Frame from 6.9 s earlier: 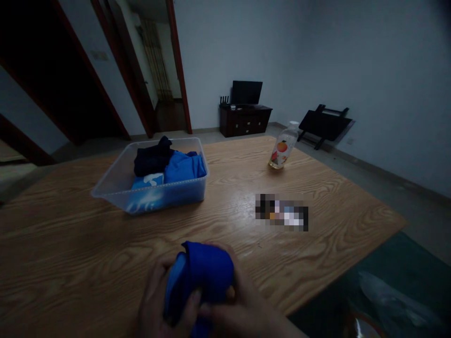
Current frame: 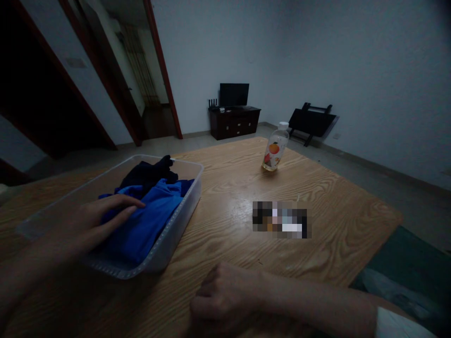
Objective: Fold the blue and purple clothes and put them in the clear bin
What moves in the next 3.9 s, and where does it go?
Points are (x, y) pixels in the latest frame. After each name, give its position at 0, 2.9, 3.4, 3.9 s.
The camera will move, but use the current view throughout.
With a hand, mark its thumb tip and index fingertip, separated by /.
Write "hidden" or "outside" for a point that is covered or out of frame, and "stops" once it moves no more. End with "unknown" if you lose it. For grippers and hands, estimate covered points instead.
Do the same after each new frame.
right hand: (198, 326)/(206, 312) (300, 234)/(284, 221) (313, 237)/(298, 226) (313, 237)/(297, 224)

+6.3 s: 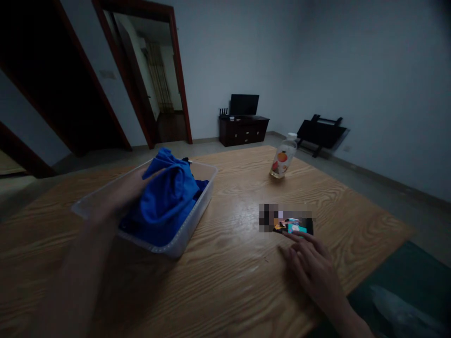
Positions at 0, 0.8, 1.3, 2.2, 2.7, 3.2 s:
blue T-shirt: (166, 192) (167, 203) (168, 209) (167, 214) (167, 216) (165, 210)
right hand: (290, 252)/(286, 248) (288, 263)/(272, 261) unknown

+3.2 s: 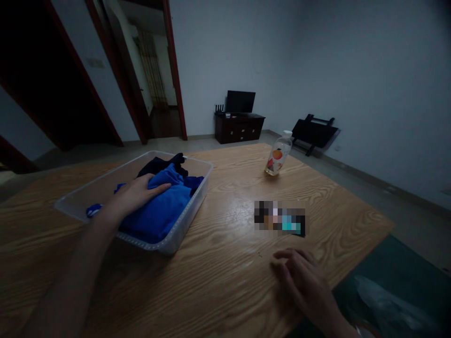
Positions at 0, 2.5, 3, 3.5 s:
blue T-shirt: (159, 207) hidden (213, 273) (222, 300)
right hand: (283, 264)/(278, 264) (269, 260)/(262, 260) (278, 254)/(248, 247) (256, 273)/(252, 263)

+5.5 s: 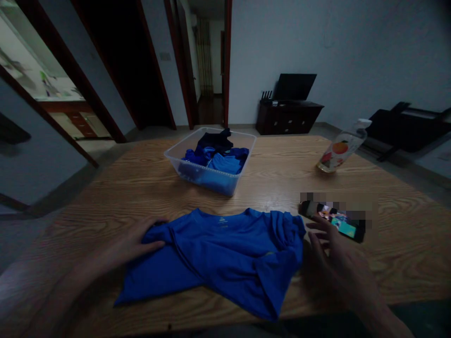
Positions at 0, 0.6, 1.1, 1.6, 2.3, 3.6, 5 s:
blue T-shirt: (218, 255) (219, 251) (213, 253) (212, 255) (208, 250) (194, 242) (216, 262)
left hand: (162, 242)/(166, 221) (160, 254)/(162, 238) unknown
right hand: (310, 236)/(307, 218) (310, 267)/(295, 250) (286, 253)/(286, 222) (281, 284)/(264, 245) (277, 224)/(274, 225) (276, 257)/(263, 240) (305, 226)/(299, 279)

